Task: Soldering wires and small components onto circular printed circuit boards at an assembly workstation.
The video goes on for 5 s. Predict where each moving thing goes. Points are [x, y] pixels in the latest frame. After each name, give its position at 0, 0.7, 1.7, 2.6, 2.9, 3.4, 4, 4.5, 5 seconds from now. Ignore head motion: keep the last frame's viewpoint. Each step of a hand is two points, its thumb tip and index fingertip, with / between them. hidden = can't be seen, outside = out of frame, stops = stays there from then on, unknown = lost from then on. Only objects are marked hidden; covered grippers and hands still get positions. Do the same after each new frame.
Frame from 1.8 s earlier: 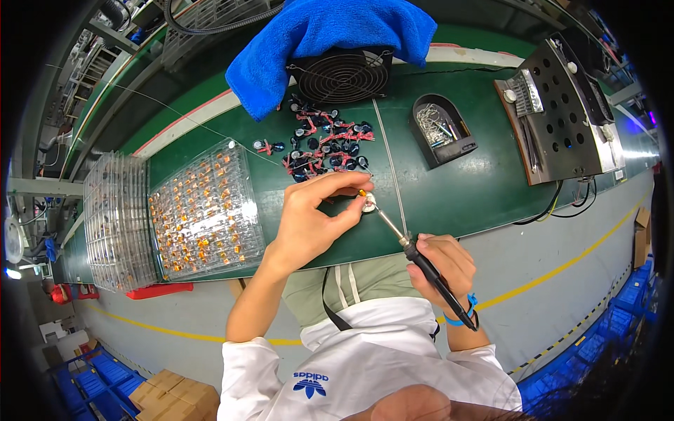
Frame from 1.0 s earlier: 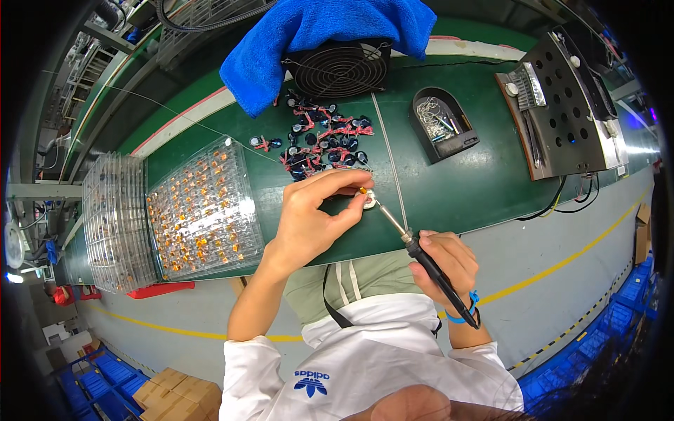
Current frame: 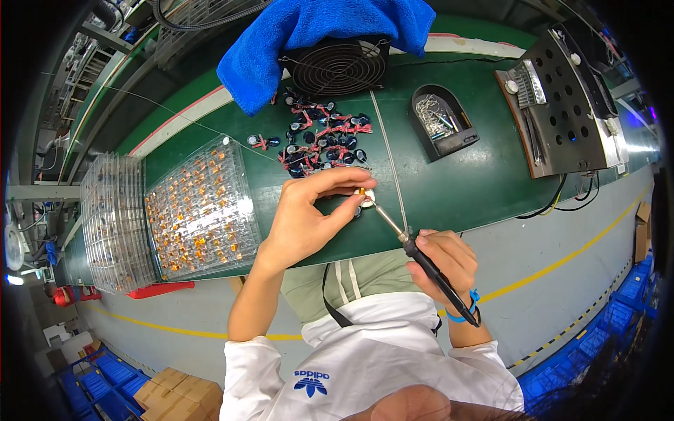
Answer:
soldering iron: [417, 255] [460, 225] [424, 193] [429, 209] [419, 204] [407, 205] [405, 211] [408, 210] [417, 202]
dark round shell with pink wires: [254, 140] [254, 140] [254, 140] [274, 142] [294, 155] [328, 178] [365, 205] [358, 213] [357, 210]
right hand: [404, 261]/[417, 238] [452, 243]/[462, 207] [416, 211]/[428, 171] [406, 214]/[410, 193] [394, 210]/[397, 210] [388, 215]/[386, 209] [388, 217]/[384, 214] [390, 216]/[388, 215] [394, 207]/[396, 206]

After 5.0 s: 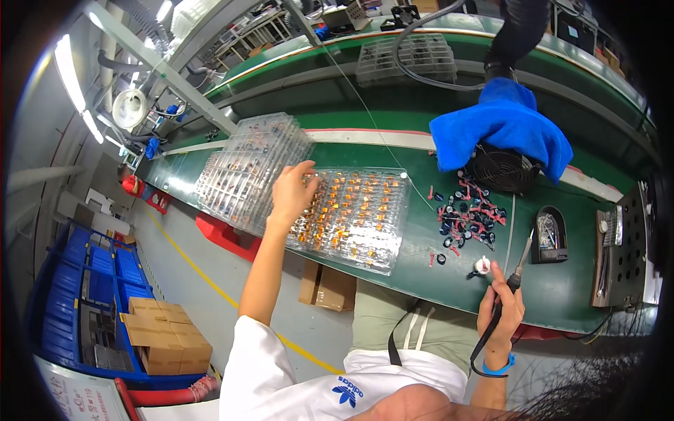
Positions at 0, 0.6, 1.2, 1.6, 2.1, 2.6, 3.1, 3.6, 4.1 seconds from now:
soldering iron: [511, 288] [519, 301] [500, 328] [493, 327] [494, 326] [497, 326] [495, 326] [500, 327] [546, 290]
left hand: [315, 178]/[311, 163] [429, 235]/[435, 221] [477, 261]/[484, 257] [475, 266]/[481, 261] [476, 266]/[481, 262] [476, 267]/[486, 253] [476, 266]/[486, 254] [477, 266]/[487, 255] [468, 274]/[476, 266]
right hand: [494, 286]/[497, 284] [495, 307]/[511, 290] [491, 326]/[507, 316] [483, 328]/[501, 315] [483, 327]/[501, 315] [487, 327]/[503, 317] [485, 327]/[501, 317] [489, 330]/[508, 317] [545, 284]/[555, 263]

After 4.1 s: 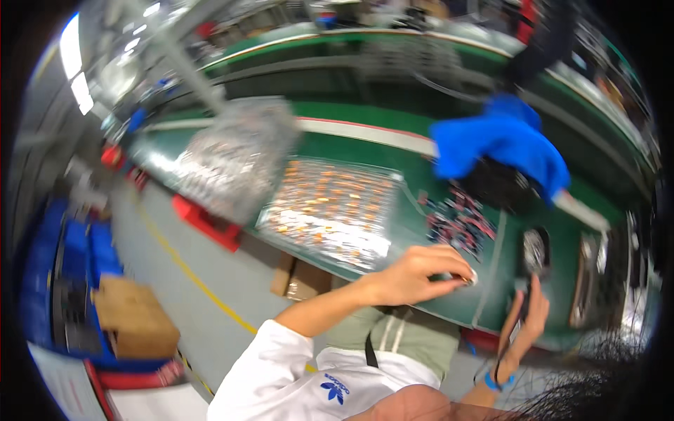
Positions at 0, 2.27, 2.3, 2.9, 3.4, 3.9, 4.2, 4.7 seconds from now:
soldering iron: [524, 300] [497, 295] [498, 295] [493, 295] [490, 295] [495, 297] [496, 298] [500, 328]
small round circuit board with orange tab: hidden hidden hidden hidden hidden hidden [322, 177] [456, 241]
left hand: [451, 280]/[461, 273] [447, 269]/[456, 258] [449, 269]/[458, 258] [457, 267]/[463, 252] [391, 220]/[395, 207] [290, 181]/[295, 169] [319, 179]/[319, 164] [445, 242]/[450, 232]
right hand: [524, 294]/[535, 275] [480, 295]/[489, 280] [480, 295]/[489, 281] [478, 292]/[483, 287] [476, 293]/[473, 280] [479, 294]/[486, 284] [480, 295]/[487, 287] [474, 337]/[504, 313]

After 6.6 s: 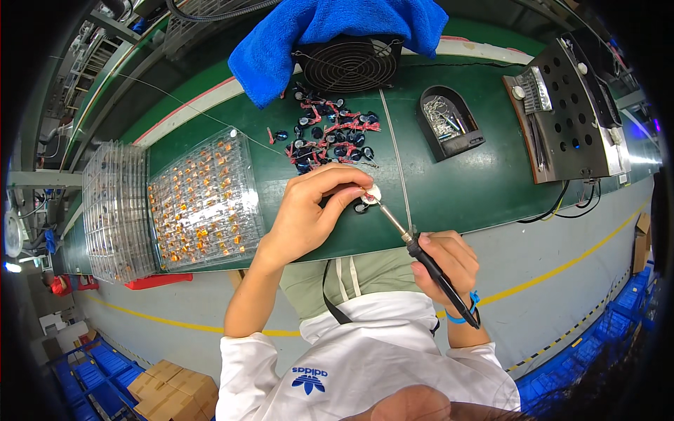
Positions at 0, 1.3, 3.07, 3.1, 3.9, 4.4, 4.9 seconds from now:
soldering iron: [419, 255] [428, 251] [414, 174] [416, 171] [427, 185] [429, 197] [430, 199]
dark round shell with pink wires: [280, 136] [280, 136] [280, 136] [280, 136] [280, 136] [281, 137] [324, 211]
left hand: [354, 190]/[365, 181] [359, 191]/[368, 183] [76, 340]/[70, 339] [74, 333]/[69, 332] [163, 406]/[173, 405] [272, 128]/[265, 128] [317, 191]/[319, 178]
right hand: [410, 261]/[423, 239] [416, 262]/[429, 234] [403, 175]/[411, 143] [405, 175]/[415, 144] [400, 195]/[413, 168] [406, 208]/[412, 185] [405, 208]/[413, 186]

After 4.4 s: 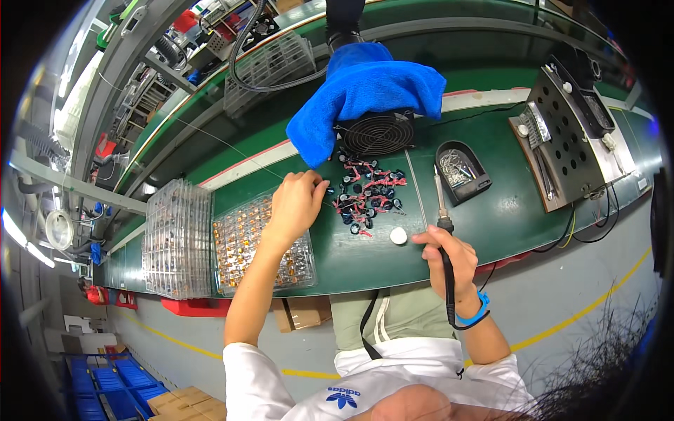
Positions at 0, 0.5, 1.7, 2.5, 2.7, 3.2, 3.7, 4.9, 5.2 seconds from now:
soldering iron: [445, 234] [446, 235] [443, 239] [449, 280] [445, 284] stops
dark round shell with pink wires: [330, 191] [363, 249] [391, 242] stops
small round circuit board with orange tab: hidden hidden [253, 239] [398, 228] [401, 230] stops
left hand: [322, 183]/[316, 182] [358, 233]/[359, 223] [246, 246]/[246, 237] [388, 229]/[394, 222] [395, 231]/[399, 224] stops
right hand: [428, 244]/[430, 225] [428, 245]/[430, 225] [429, 245]/[424, 231] [439, 294]/[451, 263] [437, 291]/[445, 268] [432, 290]/[435, 269] stops

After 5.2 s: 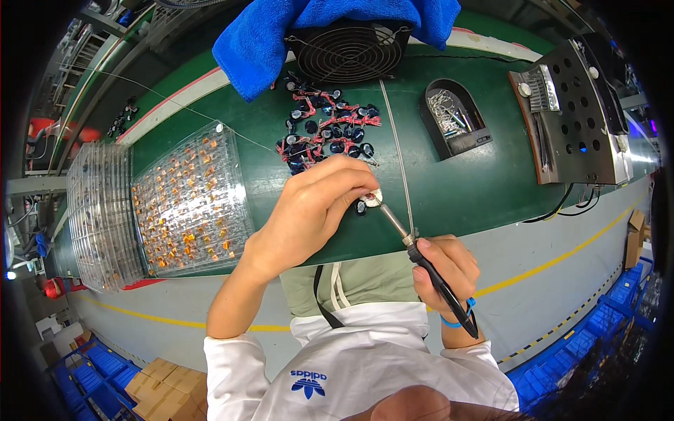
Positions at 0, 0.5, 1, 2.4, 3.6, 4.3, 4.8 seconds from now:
soldering iron: [420, 259] [430, 254] [451, 196] [450, 205] [442, 202] [448, 205] [424, 203]
dark round shell with pink wires: [360, 206] [360, 206] [256, 221] hidden hidden hidden hidden
bunch of dark shells with pink wires: [123, 119] [123, 119] [123, 119] hidden [150, 172] [279, 197] [279, 197]
left hand: [362, 191]/[371, 183] [364, 189]/[373, 178] [237, 222]/[232, 210] [164, 79]/[130, 97] [170, 148]/[176, 138] [194, 145]/[195, 133] [163, 94]/[163, 97]
right hand: [410, 265]/[420, 241] [420, 265]/[431, 236] [447, 208]/[454, 170] [433, 222]/[439, 198] [422, 214]/[424, 191] [428, 214]/[431, 192] [405, 211]/[412, 195]

